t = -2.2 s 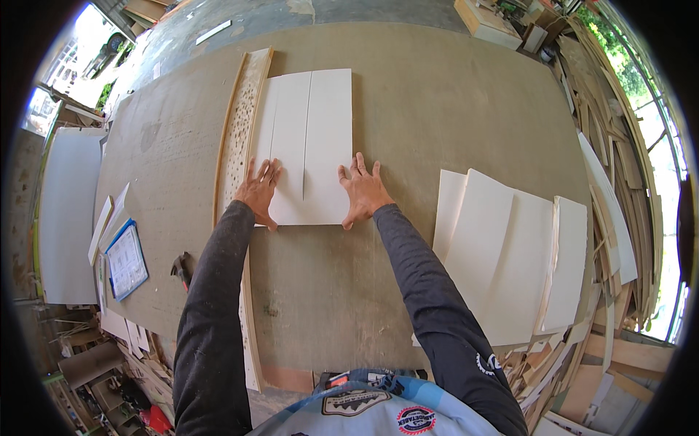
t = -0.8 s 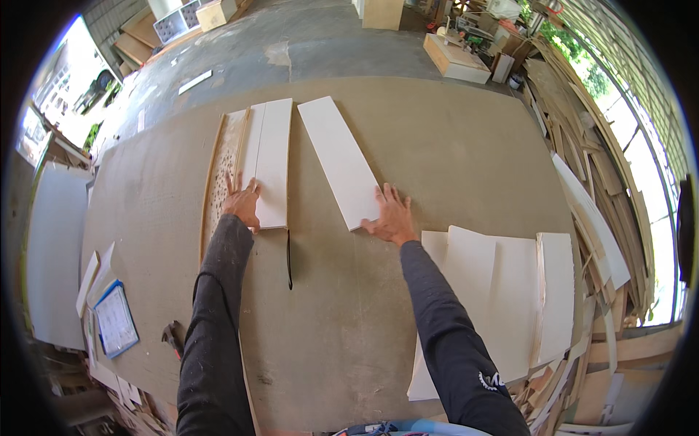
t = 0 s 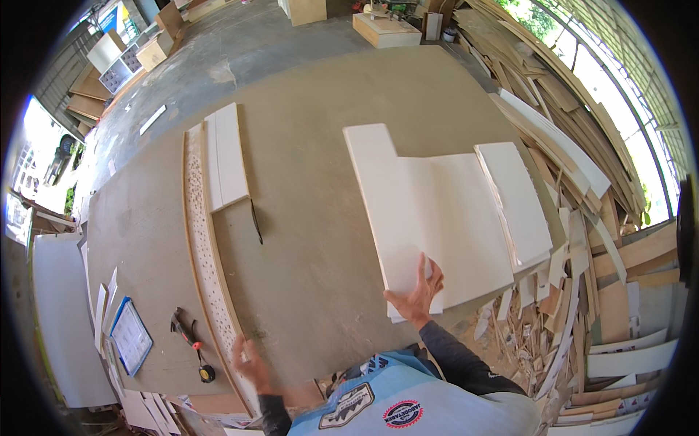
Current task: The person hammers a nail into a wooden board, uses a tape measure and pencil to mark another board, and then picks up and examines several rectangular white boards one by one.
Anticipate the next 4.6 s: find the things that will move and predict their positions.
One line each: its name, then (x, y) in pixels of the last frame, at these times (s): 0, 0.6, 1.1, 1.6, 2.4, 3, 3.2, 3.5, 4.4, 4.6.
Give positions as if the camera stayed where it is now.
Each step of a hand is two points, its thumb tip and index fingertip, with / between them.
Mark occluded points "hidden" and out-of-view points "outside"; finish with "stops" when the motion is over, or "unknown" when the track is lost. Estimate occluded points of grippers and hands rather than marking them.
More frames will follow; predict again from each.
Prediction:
narrow white board: (388, 213) (412, 232) (411, 238) (399, 253) (416, 245) (410, 241) (408, 240) (408, 238) (205, 312) (166, 309)
left hand: (252, 342)/(243, 334) (394, 291)/(375, 274) (392, 297)/(369, 273) (364, 302)/(350, 294) (385, 297)/(369, 284) (378, 309)/(372, 283) (381, 309)/(375, 283) (396, 314)/(382, 287) (250, 338)/(234, 326) (180, 332)/(168, 329)
right hand: (384, 292)/(422, 253) (385, 301)/(417, 275) (396, 311)/(414, 273) (388, 331)/(394, 293) (404, 317)/(412, 283) (409, 307)/(409, 273) (407, 307)/(412, 270) (393, 289)/(425, 255) (296, 358)/(286, 317) (296, 321)/(293, 299)

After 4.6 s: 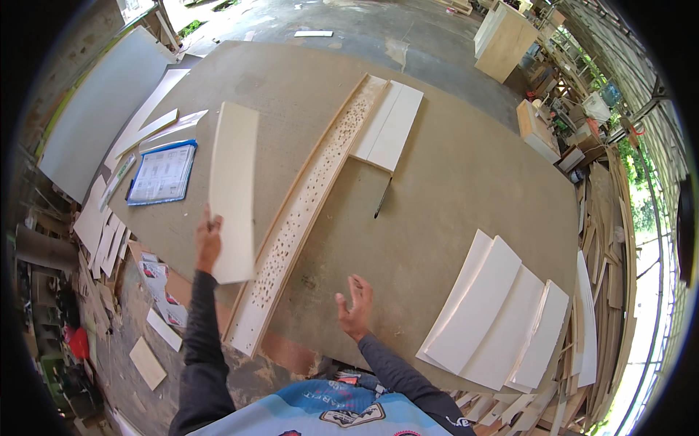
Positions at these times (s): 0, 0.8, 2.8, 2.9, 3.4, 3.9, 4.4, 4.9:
narrow white board: (234, 191) (200, 181) stops
white board with lengthwise seam: (389, 125) (389, 125) (366, 118) (370, 121) (289, 86) (194, 171) (210, 188) (210, 188)
narrow white board: (478, 303) (478, 303) (473, 290) (475, 295) (471, 276) (473, 288) (466, 296) (488, 308)
narrow white board: hidden hidden (497, 298) (497, 298) (497, 298) (497, 298) (497, 298) (488, 310)
left hand: (217, 218)/(207, 205) (340, 170)/(344, 150) (350, 138)/(340, 127) (351, 144)/(343, 134) (264, 120)/(256, 112) (187, 204)/(179, 198) (410, 344)/(408, 308) (435, 348)/(437, 327)
right hand: (341, 297)/(353, 279) (410, 158)/(412, 165) (434, 328)/(467, 333) (435, 333)/(467, 338) (432, 315)/(465, 320) (428, 329)/(461, 335) (439, 348)/(451, 350) (440, 363)/(451, 343)

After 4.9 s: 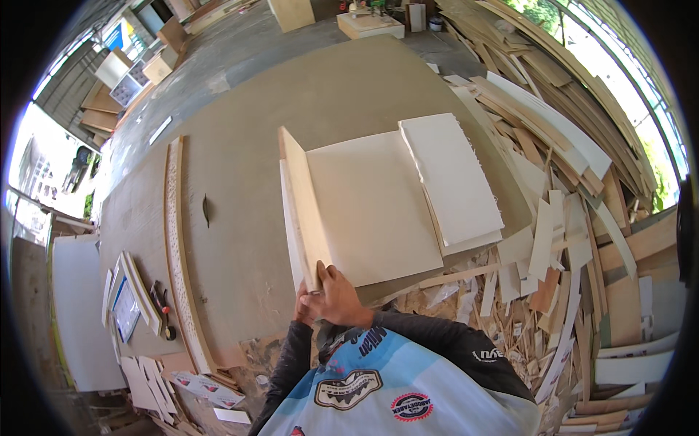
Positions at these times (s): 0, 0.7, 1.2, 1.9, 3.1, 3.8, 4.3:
narrow white board: (304, 213) (313, 217) (339, 206) (343, 216) stops
narrow white board: (312, 213) (349, 201) (371, 204) stops
wide white laminated board: (452, 180) (452, 180) (452, 180) (449, 183) (462, 193) (429, 190) (389, 199)
left hand: (314, 279)/(318, 259) (322, 275)/(337, 261) (371, 277)/(342, 253) (412, 234)/(412, 234) (429, 218)/(423, 227) (445, 223)/(443, 235) (443, 216)/(438, 228)
right hand: (308, 291)/(318, 266) (376, 272)/(377, 260) (397, 275)/(409, 279) (457, 247)/(476, 238) (476, 253)/(465, 255) (432, 248)/(406, 259) (412, 268)/(389, 291)

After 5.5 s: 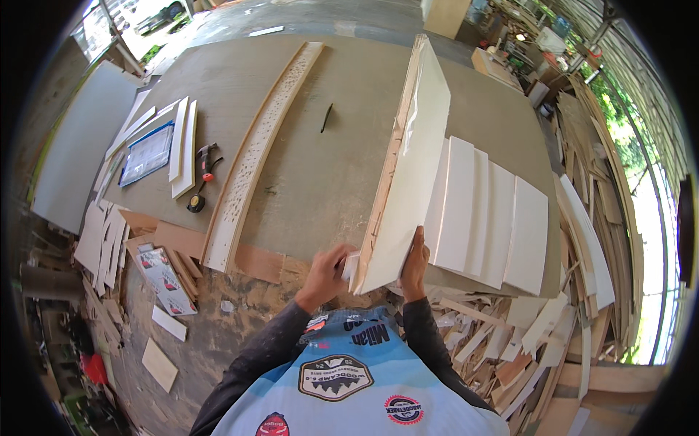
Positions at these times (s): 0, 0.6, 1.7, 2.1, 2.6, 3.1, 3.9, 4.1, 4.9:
wide white laminated board: (404, 169) (429, 158) (404, 195) (435, 241) (458, 277) (453, 242) (338, 210) (309, 220) (284, 209)
left hand: (348, 259)/(354, 252) (261, 300)/(259, 299) (359, 214)/(349, 222) (343, 171)/(352, 190) (351, 239)/(348, 242) (388, 168)/(395, 173) (302, 256)/(306, 254) (283, 286)/(282, 276) (247, 277)/(232, 263)
right hand: (421, 230)/(400, 235) (439, 225)/(421, 225) (450, 264)/(460, 273) (476, 308)/(485, 317) (490, 331)/(488, 346) (468, 291)/(459, 305) (385, 243)/(387, 262) (348, 252)/(351, 267) (296, 285)/(309, 249)

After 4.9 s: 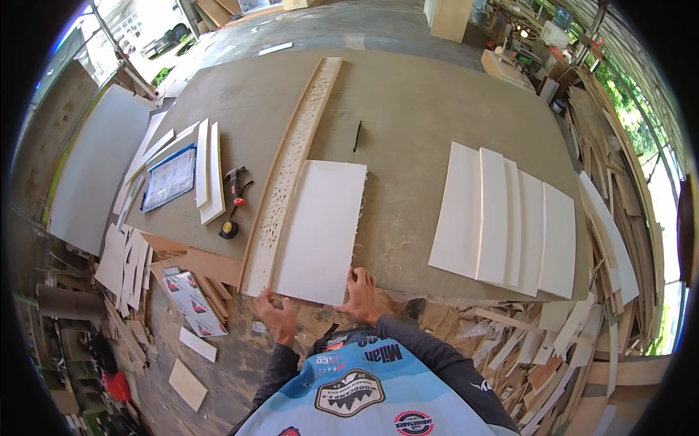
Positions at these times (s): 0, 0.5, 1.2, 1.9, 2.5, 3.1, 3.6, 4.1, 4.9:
wide white laminated board: (320, 231) (324, 213) (324, 205) (324, 198) (326, 189) (329, 181) (333, 171) (334, 162) (338, 149)
left hand: (286, 302)/(269, 289) (296, 282)/(309, 242) (292, 275)/(306, 234) (293, 269)/(307, 227) (294, 259)/(308, 216) (296, 248)/(310, 207) unknown
right hand: (337, 307)/(349, 271) (338, 290)/(348, 256) (338, 284)/(345, 255) (339, 276)/(345, 248) (341, 264)/(346, 237) (342, 252)/(348, 226) (345, 240)/(350, 215) (347, 228)/(353, 203) (350, 210)/(356, 187)

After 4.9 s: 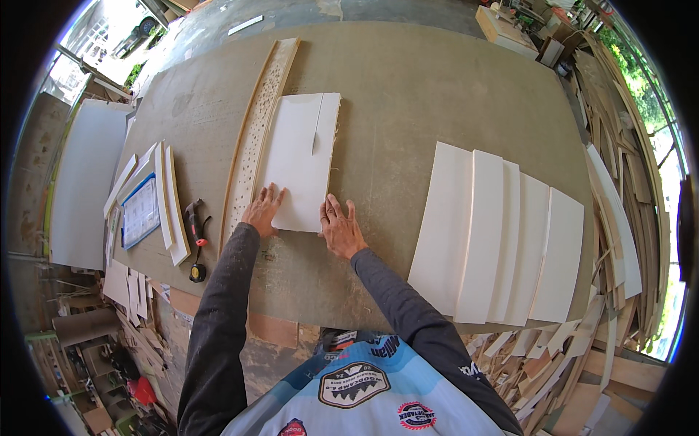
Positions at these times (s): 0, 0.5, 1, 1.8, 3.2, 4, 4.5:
wide white laminated board: (299, 160) (300, 153) (301, 145) (303, 130) (303, 96) (308, 67) (284, 61)
ragged-edged white strip: hidden hidden hidden hidden (340, 95) (368, 92) (430, 172)
left hand: (274, 232)/(284, 188) (275, 224)/(285, 179) (276, 216)/(286, 171) (278, 199)/(288, 154) (285, 157)/(295, 117) (316, 96)/(306, 81) (251, 77)/(251, 78)
right hand: (320, 232)/(324, 205) (321, 223)/(325, 196) (322, 214)/(326, 187) (323, 196)/(328, 169) (345, 149)/(351, 126) (373, 144)/(392, 127) (417, 266)/(408, 239)

